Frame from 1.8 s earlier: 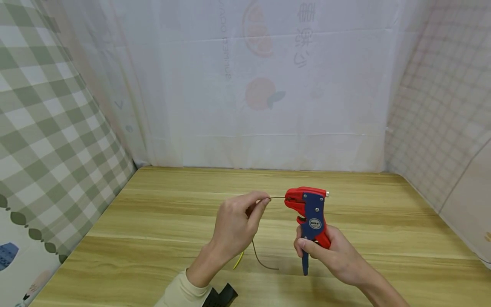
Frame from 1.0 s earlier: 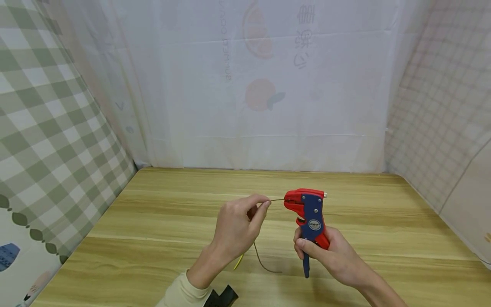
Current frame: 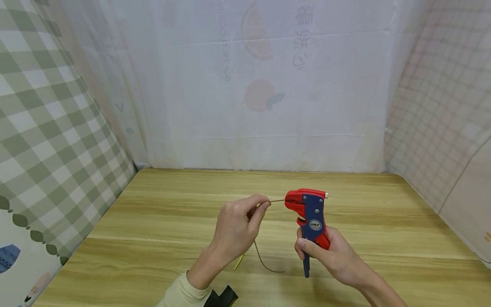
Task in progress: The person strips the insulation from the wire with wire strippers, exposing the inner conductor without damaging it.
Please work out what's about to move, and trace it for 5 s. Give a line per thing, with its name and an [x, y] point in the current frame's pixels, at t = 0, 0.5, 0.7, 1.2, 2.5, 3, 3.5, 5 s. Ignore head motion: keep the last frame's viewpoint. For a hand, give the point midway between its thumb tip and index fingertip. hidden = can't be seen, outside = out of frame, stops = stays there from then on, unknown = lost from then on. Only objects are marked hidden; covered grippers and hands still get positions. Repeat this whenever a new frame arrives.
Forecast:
left hand: [275, 207] [275, 207] [276, 208] [275, 210] [272, 215] [272, 215] [269, 213] [270, 225]
right hand: [304, 243] [305, 242] [306, 242] [306, 243] [305, 239] [305, 238] [305, 236] [304, 232]

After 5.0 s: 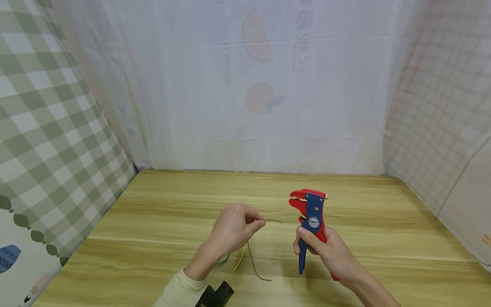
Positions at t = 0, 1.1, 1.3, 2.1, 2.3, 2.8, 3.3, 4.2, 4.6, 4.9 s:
brown wire: [249, 249] [251, 255] [251, 256] [252, 257] stops
left hand: [269, 226] [264, 238] [264, 240] [263, 242] [263, 242] [261, 238] [254, 240] [249, 254] stops

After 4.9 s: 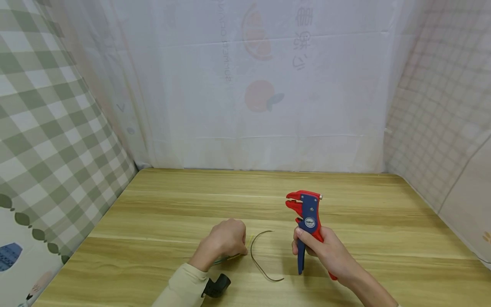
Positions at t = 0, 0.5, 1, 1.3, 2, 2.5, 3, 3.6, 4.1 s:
yellow wire: [243, 247] [244, 245] [243, 237] [241, 228] [243, 218] [247, 210] stops
left hand: [246, 254] [243, 251] [245, 239] [247, 232] [254, 218] [261, 212] [263, 211] stops
right hand: [300, 234] [299, 235] [299, 234] [299, 235] [299, 235] [298, 238] [297, 241] [295, 244] [295, 245]

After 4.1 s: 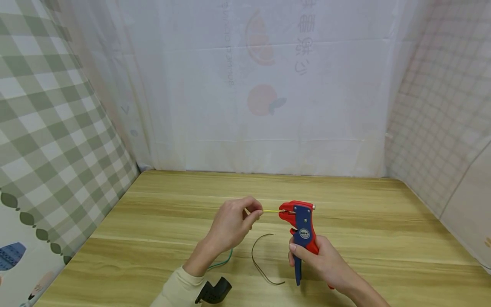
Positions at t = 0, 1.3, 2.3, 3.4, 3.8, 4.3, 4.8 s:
yellow wire: [249, 212] [250, 214] [251, 214] [250, 217] [249, 218] [250, 221] [253, 225]
left hand: [267, 216] [269, 217] [270, 218] [271, 220] [270, 223] [269, 226] [270, 230]

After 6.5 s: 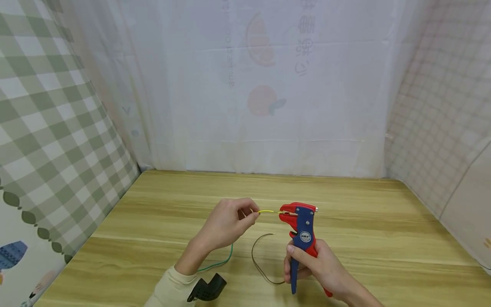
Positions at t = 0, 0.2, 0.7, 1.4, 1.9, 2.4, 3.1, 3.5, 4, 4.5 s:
red and blue wire stripper: [305, 241] [304, 242] [305, 244] [310, 239] [310, 239] [309, 240] [309, 240] [312, 238] [329, 227] hidden
yellow wire: [246, 217] [246, 218] [245, 217] [245, 219] [245, 220] [242, 222] [243, 226] [243, 229] [233, 221] hidden
left hand: [264, 218] [264, 218] [263, 217] [261, 222] [260, 224] [256, 224] [255, 228] [253, 229] [245, 221] unknown
right hand: [292, 253] [292, 256] [292, 255] [299, 252] [300, 251] [300, 250] [303, 254] [307, 249] [321, 236] unknown

